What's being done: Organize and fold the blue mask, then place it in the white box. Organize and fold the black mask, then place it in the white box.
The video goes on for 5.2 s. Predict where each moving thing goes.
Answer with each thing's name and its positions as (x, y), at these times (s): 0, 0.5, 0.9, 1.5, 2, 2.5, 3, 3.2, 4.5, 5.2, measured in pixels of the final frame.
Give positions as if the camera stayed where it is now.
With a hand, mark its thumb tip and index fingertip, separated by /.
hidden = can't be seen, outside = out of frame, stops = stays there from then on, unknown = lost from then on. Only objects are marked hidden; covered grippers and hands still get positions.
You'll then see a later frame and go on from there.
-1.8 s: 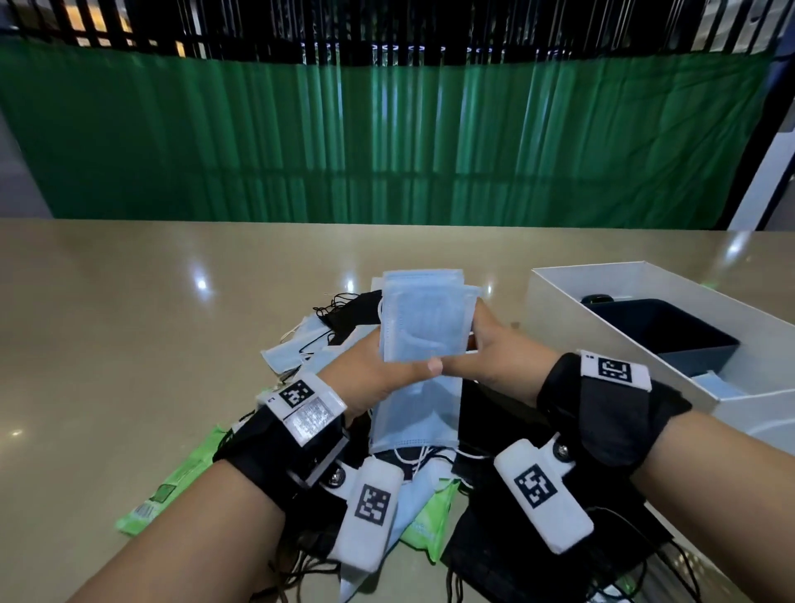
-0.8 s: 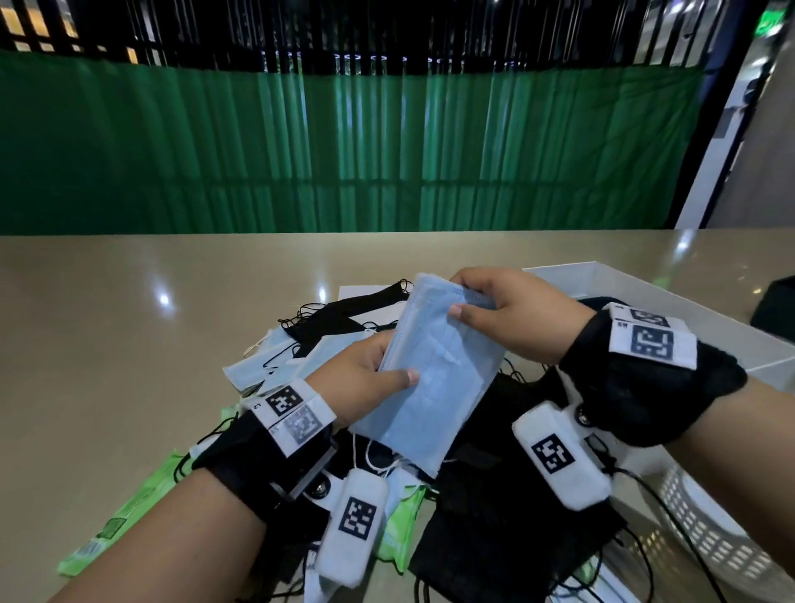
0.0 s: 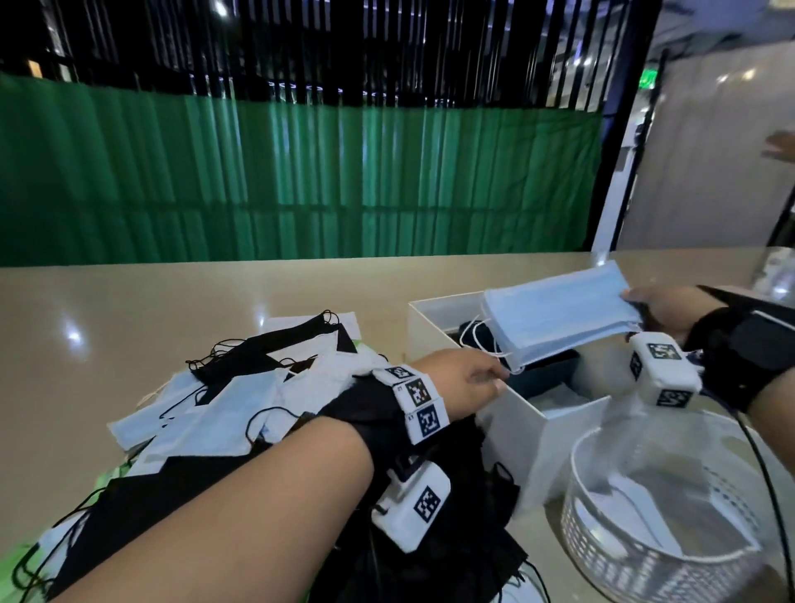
stack of blue masks: (559, 315) (570, 370) (564, 388) (554, 407) stops
black pleated mask: hidden hidden hidden hidden (338, 468) (338, 468) (332, 456) (335, 459) (365, 365) (356, 384)
black pleated mask: (143, 510) (143, 510) (143, 510) (143, 510) (143, 510) (143, 510) (143, 510) (143, 510) (143, 510) (147, 587)
light blue surgical mask: (224, 416) (224, 416) (224, 416) (224, 416) (224, 416) (224, 416) (224, 416) (227, 414) (299, 477) (293, 483)
left hand: (498, 378)/(506, 369) (503, 383)/(506, 386) (501, 382)/(504, 386) (486, 384)/(495, 375) (283, 380)/(291, 379) (178, 444)/(155, 445) (194, 443)/(177, 421) (205, 436)/(180, 454) (247, 443)/(268, 430) (191, 505)/(162, 496)
right hand: (628, 299)/(629, 309) (604, 344)/(600, 349) (591, 351)/(588, 355) (590, 341)/(579, 353) (450, 324)/(435, 331) (368, 440)/(366, 441) (349, 457)/(362, 420) (354, 465)/(361, 424) (387, 336)/(402, 344) (377, 361)/(368, 350)

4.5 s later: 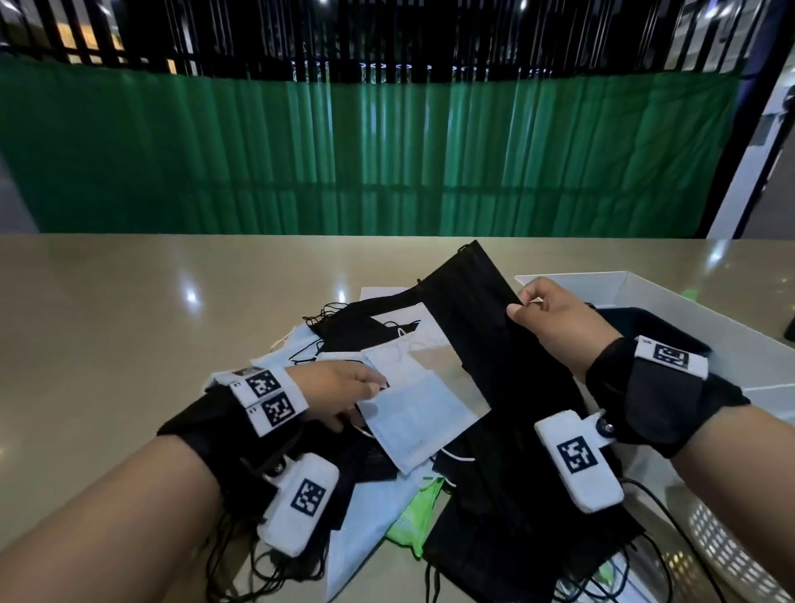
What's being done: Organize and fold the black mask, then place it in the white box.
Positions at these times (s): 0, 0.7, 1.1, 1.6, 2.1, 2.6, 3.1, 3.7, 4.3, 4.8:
black pleated mask: (487, 326) (477, 343) (465, 351) (474, 342) (477, 371) (506, 365) (512, 372) (481, 383) (463, 382) (421, 360)
black pleated mask: (325, 470) (324, 474) (323, 466) (266, 364) (434, 368) (485, 349) hidden hidden hidden hidden
white perforated plastic basket: (733, 547) (733, 547) (733, 547) (733, 547) (733, 547) (733, 547) (733, 547) (733, 547) outside (750, 367)
left hand: (375, 385)/(388, 378) (328, 429)/(305, 419) (320, 421)/(303, 408) (274, 326)/(283, 327) (432, 324)/(459, 320) (466, 295)/(499, 302) (492, 342)/(500, 326) (478, 354)/(482, 340) (464, 344)/(466, 331) (427, 307)/(432, 294)
right hand: (506, 302)/(524, 310) (494, 325)/(487, 313) (485, 338)/(478, 327) (497, 331)/(490, 321) (511, 346)/(489, 335) (543, 354)/(526, 347) (539, 354)/(529, 351) (697, 462)/(753, 467) (756, 510)/(791, 518) (714, 355)/(756, 343)

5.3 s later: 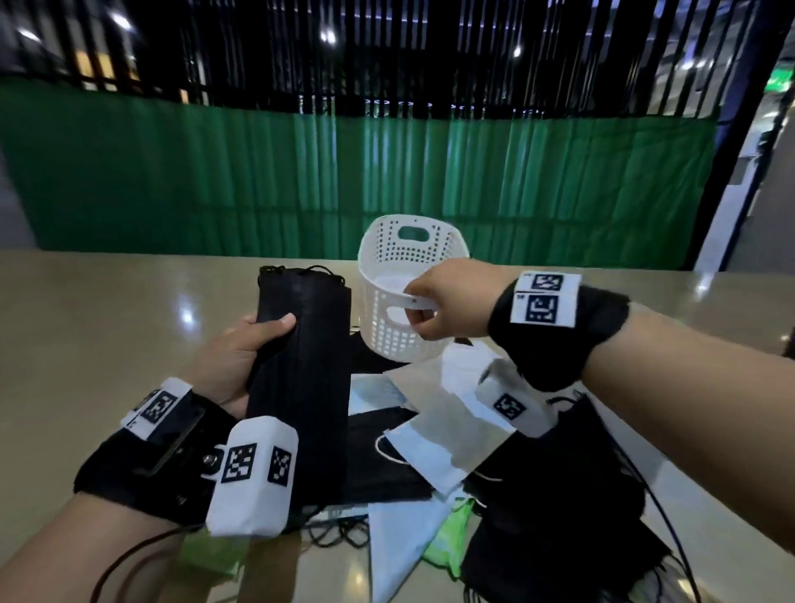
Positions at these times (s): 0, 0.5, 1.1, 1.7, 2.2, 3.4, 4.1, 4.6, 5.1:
black pleated mask: (302, 379) (176, 358) (318, 362) (422, 428) (444, 402) (404, 390) (377, 405) (383, 356) (375, 351)
white perforated plastic basket: (410, 286) (263, 337) (246, 355) stops
left hand: (303, 317)/(318, 317) (148, 317)/(206, 309) (303, 314)/(327, 306) (394, 365)/(421, 387) (403, 389)/(419, 397) (387, 389)/(400, 384) (362, 411)/(380, 420) (297, 328)/(305, 332) (325, 308)/(329, 309)
right hand: (419, 323)/(430, 321) (276, 355)/(279, 352) (388, 306)/(370, 338) (442, 384)/(425, 387) (471, 369)/(459, 373) (439, 392)/(439, 409) (394, 444)/(389, 422) (427, 377)/(413, 355) (404, 394)/(394, 371)

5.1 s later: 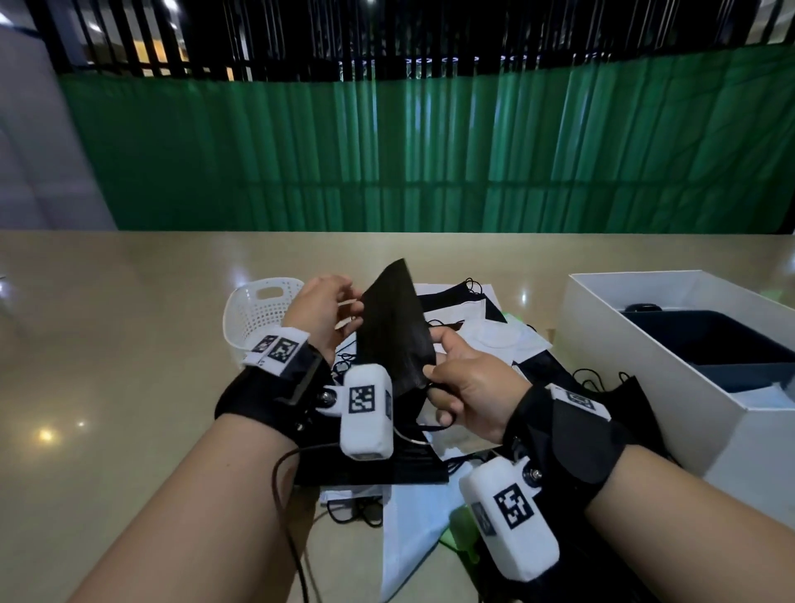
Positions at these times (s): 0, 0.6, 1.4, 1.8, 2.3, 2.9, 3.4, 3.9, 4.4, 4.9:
black pleated mask: (395, 326) (421, 324) (475, 302) (447, 243) (484, 341) (524, 291) (501, 286) (431, 363) (414, 381) (422, 384)
left hand: (345, 281)/(349, 281) (388, 278)/(419, 307) (404, 283)/(413, 293) (404, 291)/(425, 326) (365, 295)/(366, 327) (461, 360)/(430, 307) (409, 323)/(420, 310) (317, 339)/(320, 349) (322, 336)/(335, 324) (337, 357)/(335, 334)
right hand: (424, 371)/(413, 347) (446, 361)/(442, 339) (486, 334)/(480, 319) (497, 283)/(493, 270) (498, 276)/(492, 249) (532, 188)/(524, 162) (555, 185)/(554, 166) (506, 329)/(510, 324) (479, 388)/(486, 385) (490, 360)/(510, 380)

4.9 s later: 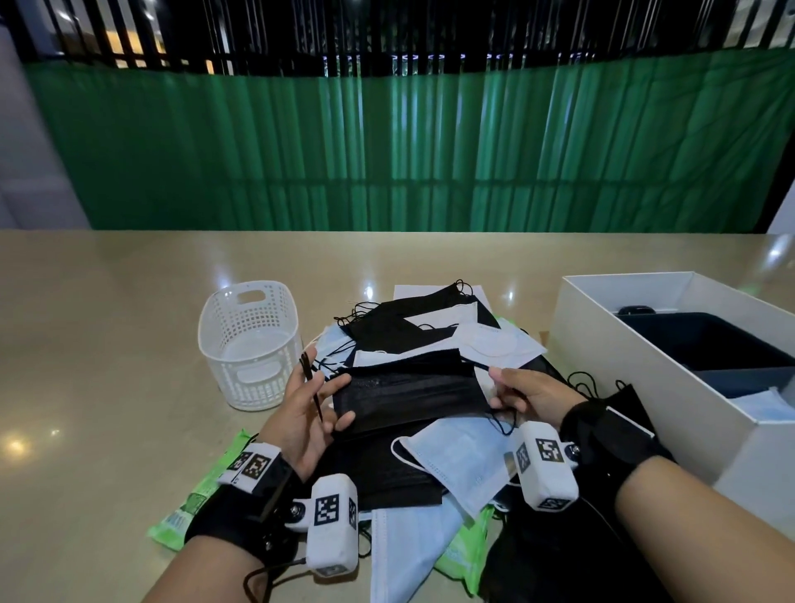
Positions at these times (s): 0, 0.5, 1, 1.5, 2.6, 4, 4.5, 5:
black pleated mask: (412, 395) (408, 387) (549, 239) (704, 291) hidden hidden hidden hidden
light blue surgical mask: (460, 458) (460, 458) (460, 458) (460, 458) (460, 458) (450, 375) (396, 400) (398, 400)
left hand: (322, 368)/(319, 344) (315, 363)/(321, 349) (396, 245)/(396, 249) (624, 239)/(639, 245) (440, 318)/(437, 324) (433, 358)/(450, 346) (369, 399)/(385, 380) (369, 398)/(385, 376)
right hand: (484, 369)/(505, 390) (484, 358)/(497, 368) (692, 159)/(692, 162) outside/(792, 238) (610, 243)/(601, 249) (468, 280)/(469, 281) (489, 384)/(500, 391) (443, 407)/(460, 380)

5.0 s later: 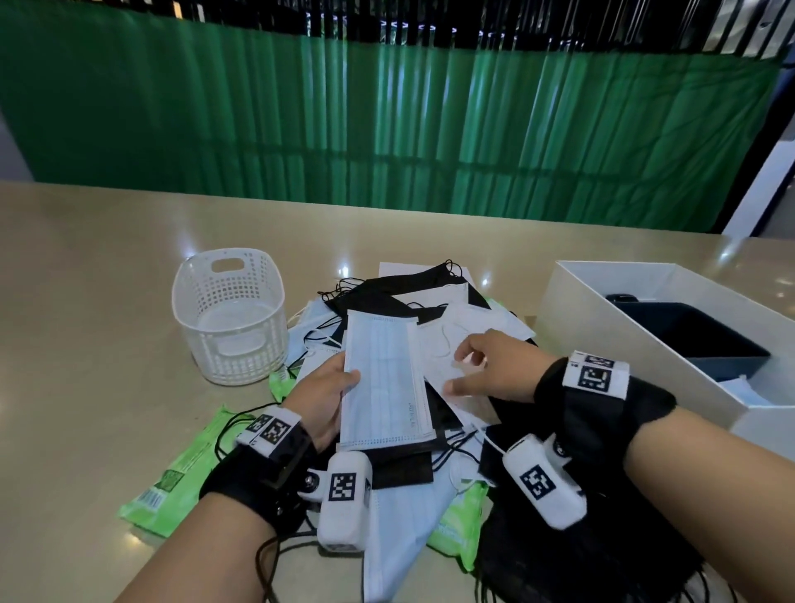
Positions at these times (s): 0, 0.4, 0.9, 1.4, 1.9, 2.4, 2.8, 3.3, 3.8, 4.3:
light blue surgical mask: (385, 379) (387, 380) (376, 397) (350, 422) (347, 425) (350, 429) (348, 423) hidden hidden hidden
light blue surgical mask: (447, 373) (439, 357) (422, 297) (392, 380) (390, 385) (390, 386) (392, 384) (443, 422) (438, 424) (432, 419)
light blue surgical mask: (472, 329) (472, 329) (472, 329) (472, 329) (472, 329) (470, 320) (447, 242) (391, 391) (389, 395) (384, 392)
light blue surgical mask: hidden hidden hidden hidden hidden hidden (448, 356) (448, 356) (448, 356) (459, 282)
left hand: (360, 376)/(377, 353) (358, 377)/(373, 356) (353, 371)/(369, 353) (357, 361)/(376, 351) (360, 371)/(372, 350) (357, 374)/(370, 350) (331, 340)/(370, 345) (365, 368)/(378, 357) (373, 386)/(381, 353) (366, 381)/(373, 352)
right hand: (439, 387)/(454, 360) (460, 377)/(472, 375) (443, 321)/(427, 315) (399, 394)/(403, 388) (499, 350)/(510, 349) (490, 300)/(506, 302) (442, 291)/(435, 278) (424, 371)/(420, 373) (448, 350)/(450, 328) (501, 273)/(508, 274)

